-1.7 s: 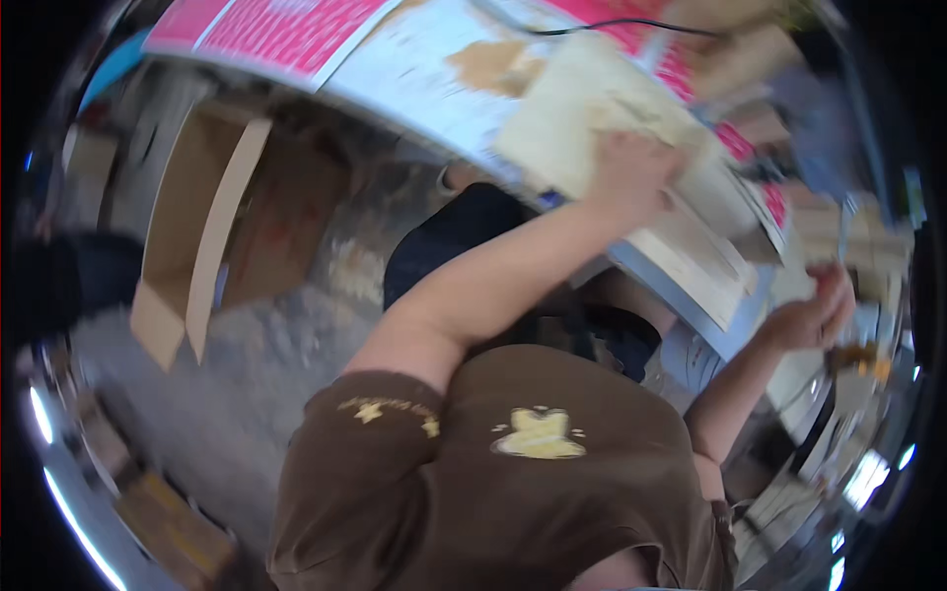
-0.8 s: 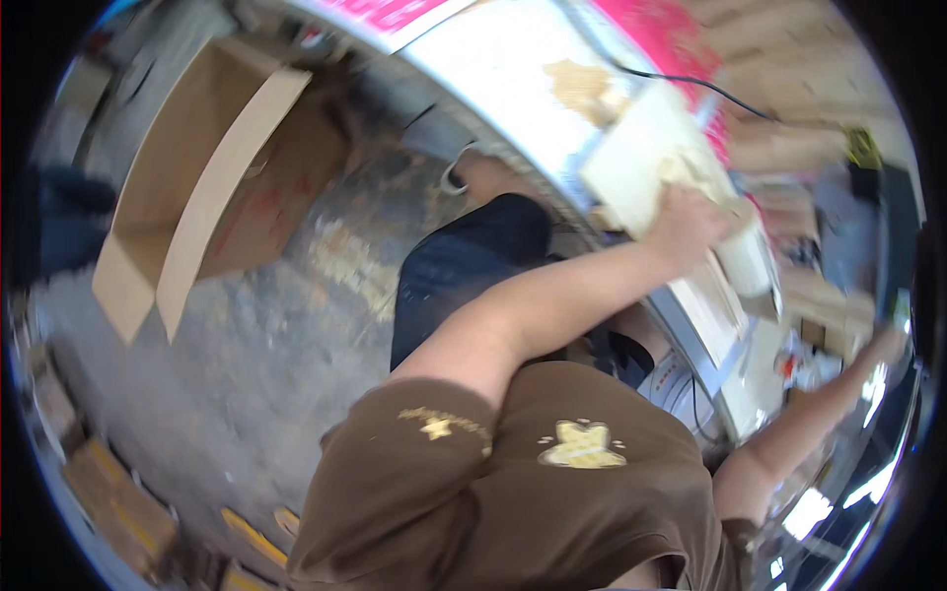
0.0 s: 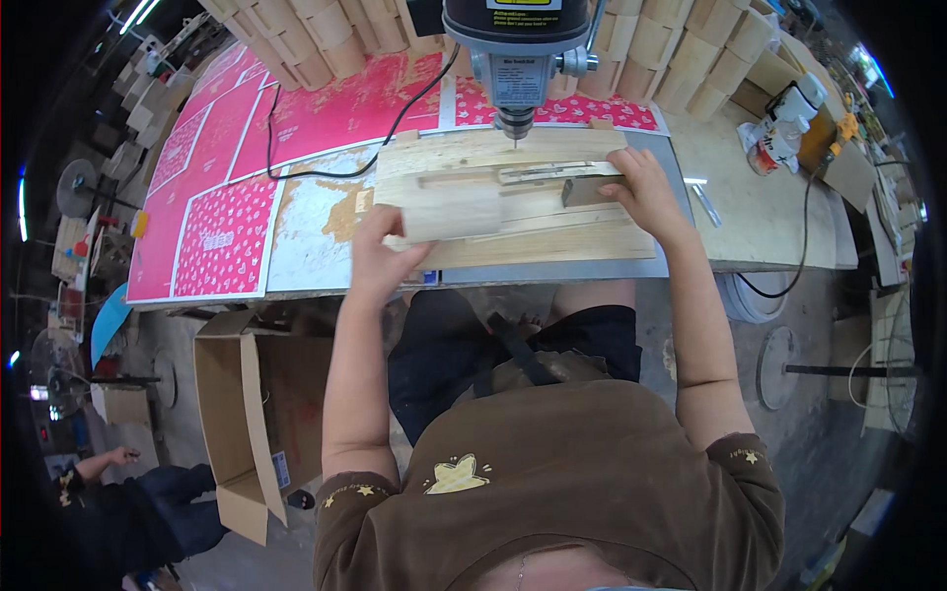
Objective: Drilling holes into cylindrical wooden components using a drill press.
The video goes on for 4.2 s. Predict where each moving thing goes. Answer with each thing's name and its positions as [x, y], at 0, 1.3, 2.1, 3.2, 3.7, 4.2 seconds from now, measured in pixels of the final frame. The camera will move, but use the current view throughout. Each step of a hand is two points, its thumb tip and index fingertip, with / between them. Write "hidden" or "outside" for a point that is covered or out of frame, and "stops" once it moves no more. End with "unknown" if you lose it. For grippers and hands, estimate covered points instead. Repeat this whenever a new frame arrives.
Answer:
wooden cylinder block: [451, 211] [499, 175] [498, 178] [530, 176] stops
wooden jig with metal guide: [574, 191] [556, 176] [562, 180] [589, 178] stops
drill press lever with red knob: [596, 22] [596, 22] [604, 86] [607, 85] [620, 88] hidden
left hand: [432, 236]/[412, 220] [490, 221]/[452, 171] [487, 222]/[452, 175] [515, 218]/[485, 169] [513, 217]/[484, 170] [511, 207]/[490, 178]
right hand: [607, 190]/[610, 166] [573, 177]/[575, 142] [614, 122]/[620, 132] [615, 109]/[620, 119] [618, 95]/[621, 84] [585, 129]/[591, 110]

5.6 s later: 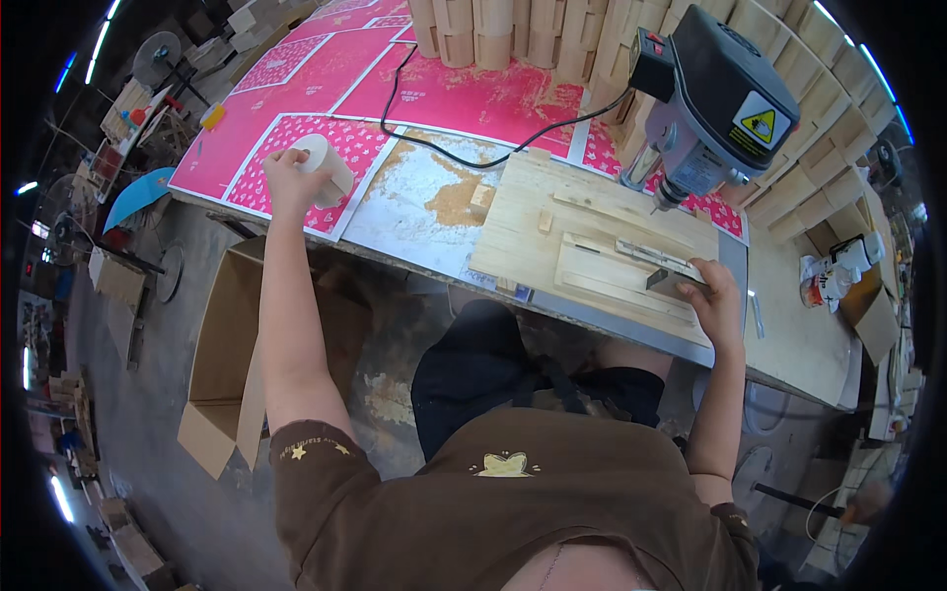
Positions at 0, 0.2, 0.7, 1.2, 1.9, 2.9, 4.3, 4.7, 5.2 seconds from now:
wooden cylinder block: [323, 167] [317, 166] [242, 233] [251, 324] hidden hidden hidden hidden hidden
wooden cylinder block: hidden hidden hidden outside outside outside [631, 272] [616, 227] [608, 226]
wooden jig with metal guide: [651, 276] [651, 280] [670, 276] [652, 279] [641, 281] [643, 282] [673, 292] [660, 248] [658, 247]
left hand: [326, 171]/[302, 158] [321, 171]/[299, 157] [237, 235]/[234, 246] [248, 319]/[247, 339] [270, 123]/[254, 120] outside [605, 305]/[598, 242] [591, 262]/[578, 217] [576, 259]/[574, 218]
right hand: [684, 288]/[692, 265] [692, 288]/[698, 262] [704, 283]/[711, 260] [685, 298]/[694, 274] [673, 299]/[685, 274] [671, 301]/[682, 275] [681, 292]/[691, 270] [669, 243]/[681, 222] [800, 115]/[782, 115]

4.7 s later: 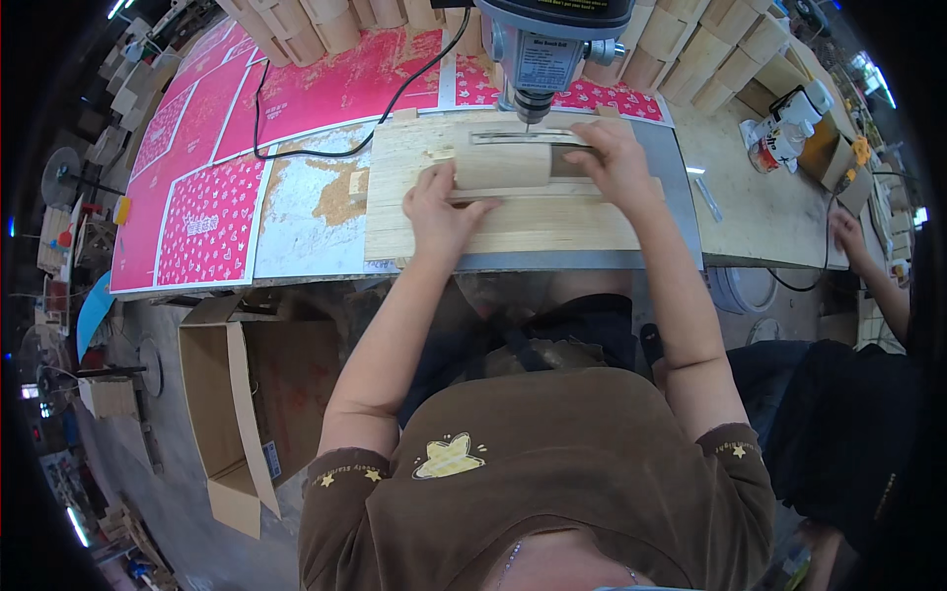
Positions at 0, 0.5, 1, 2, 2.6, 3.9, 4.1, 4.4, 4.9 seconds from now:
wooden cylinder block: [503, 158] [498, 160] [498, 163] [531, 163] [530, 164] [505, 192] [518, 174] [501, 160] [499, 160]
wooden jig with metal guide: [564, 163] [564, 162] [564, 163] [585, 166] [587, 166] [568, 192] [577, 180] [562, 160] [564, 162]
drill press lever with red knob: hidden hidden [623, 96] [610, 100] outside hidden hidden outside [637, 21]
left hand: [493, 204]/[462, 163] [480, 205]/[462, 165] [479, 206]/[461, 165] [507, 203]/[491, 176] [512, 197]/[497, 172] [462, 164]/[461, 193] [484, 185]/[464, 173] [489, 205]/[458, 156] [483, 205]/[460, 160]
right hand: [573, 153]/[578, 126] outside [613, 131]/[616, 139] [598, 137]/[602, 141] outside [587, 182]/[592, 163] [595, 181]/[597, 151] [576, 160]/[574, 127] outside

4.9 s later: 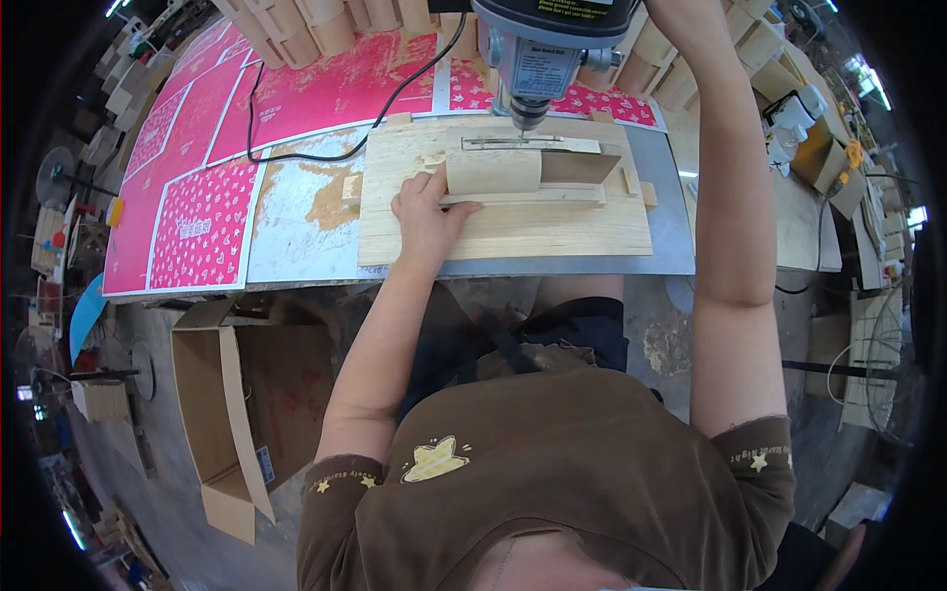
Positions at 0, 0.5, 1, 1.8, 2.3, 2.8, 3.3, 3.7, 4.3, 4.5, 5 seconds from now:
wooden cylinder block: [493, 165] [494, 166] [529, 164] [528, 164] [492, 178] [433, 217] [521, 173] [495, 164] [497, 164] [495, 165] [530, 163]
wooden jig with metal guide: [558, 167] [557, 169] [591, 168] [590, 168] [561, 177] [555, 199] [579, 178] [558, 168] [562, 167] [561, 170] [591, 170]
drill press lever with red knob: [633, 27] [614, 104] [627, 22] [630, 31] hidden hidden hidden hidden [639, 68] [616, 103] [634, 27]
left hand: [476, 210]/[454, 165] [475, 210]/[454, 164] [505, 208]/[485, 162] [506, 203]/[490, 168] [468, 214]/[458, 187] [397, 191]/[393, 215] [496, 203]/[468, 176] [480, 210]/[449, 158] [480, 209]/[453, 159] [479, 210]/[453, 160] [506, 206]/[481, 157]
right hand: outside [599, 144]/[598, 146] outside outside [586, 172]/[594, 153] [597, 193]/[598, 173] [594, 180]/[595, 152] [569, 159]/[576, 119] [661, 63]/[658, 69] [602, 143]/[600, 144] outside

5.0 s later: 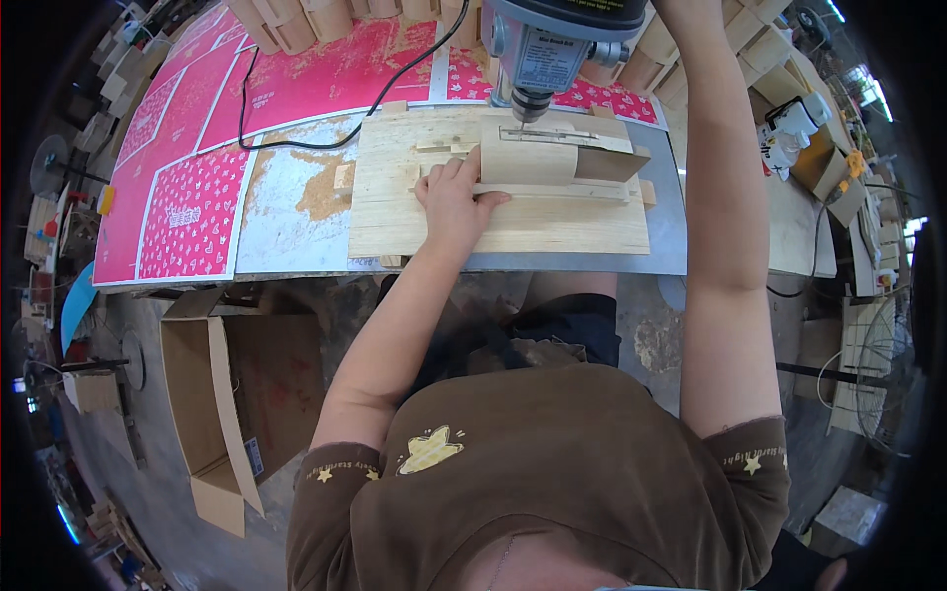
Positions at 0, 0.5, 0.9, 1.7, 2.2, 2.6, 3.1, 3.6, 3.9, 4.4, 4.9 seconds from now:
wooden cylinder block: [528, 157] [530, 156] [530, 155] [357, 216] [202, 339] [207, 387] [213, 349] stops
wooden cylinder block: hidden hidden hidden hidden hidden outside outside outside outside [413, 219] [526, 204]
wooden jig with metal guide: [590, 165] [584, 165] [593, 163] [574, 200] [582, 194] [559, 211] [555, 220] [545, 223] [544, 217] [545, 207] [583, 205]
drill press lever with red knob: [644, 24] [619, 99] [646, 19] hidden hidden hidden outside outside outside hidden hidden
left hand: [502, 199]/[478, 148] [505, 200]/[481, 150] [506, 196]/[485, 149] [333, 232]/[330, 220] [196, 356]/[203, 347] [201, 386]/[214, 394] [183, 151]/[173, 150] outside outside [412, 194]/[401, 169] [444, 160]/[449, 146]
right hand: outside [603, 142]/[601, 139] outside [621, 197]/[619, 177] [627, 190]/[623, 168] [615, 217]/[615, 194] [608, 229]/[610, 205] [600, 231]/[604, 205] [601, 230]/[604, 202] [598, 206]/[596, 180] [603, 207]/[603, 180]

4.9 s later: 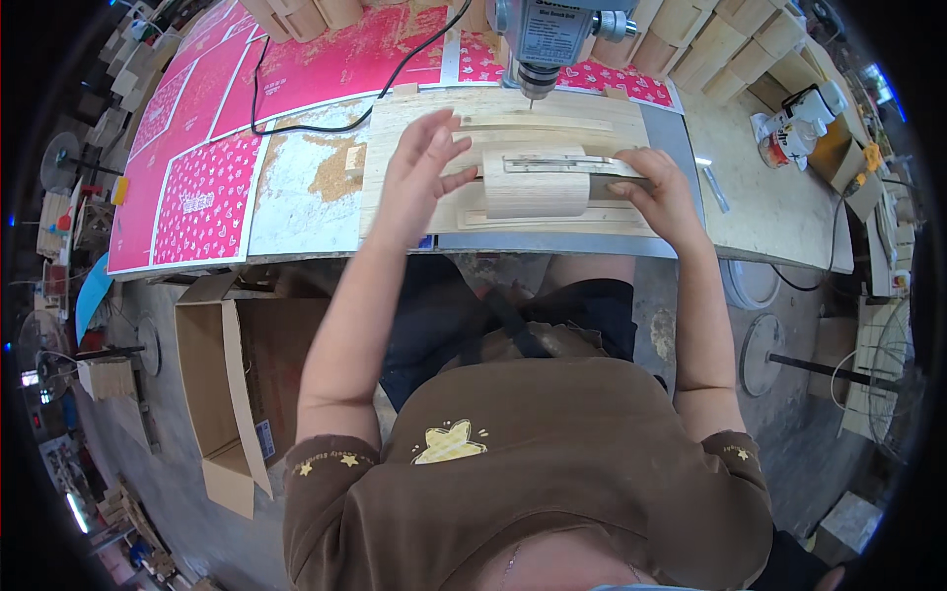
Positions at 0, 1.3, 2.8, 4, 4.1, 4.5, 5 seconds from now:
wooden cylinder block: [536, 182] [505, 138] [549, 135] [449, 180] [460, 176] [533, 152] [503, 139]
wooden jig with metal guide: [596, 186] [575, 143] [617, 145] [567, 171] [570, 172] [595, 158] [570, 144]
drill press lever with red knob: hidden [652, 34] [664, 61] hidden hidden hidden hidden
left hand: [453, 138]/[459, 126] [488, 181]/[466, 136] [541, 175]/[516, 128] [420, 149]/[414, 174] [435, 138]/[433, 169] [509, 181]/[483, 155] [485, 185]/[459, 137]
right hand: [616, 188]/[616, 161] [682, 21]/[674, 25] [683, 83]/[678, 75] [609, 171]/[616, 147] [610, 172]/[616, 148] [609, 161]/[610, 129] [622, 85]/[646, 51]

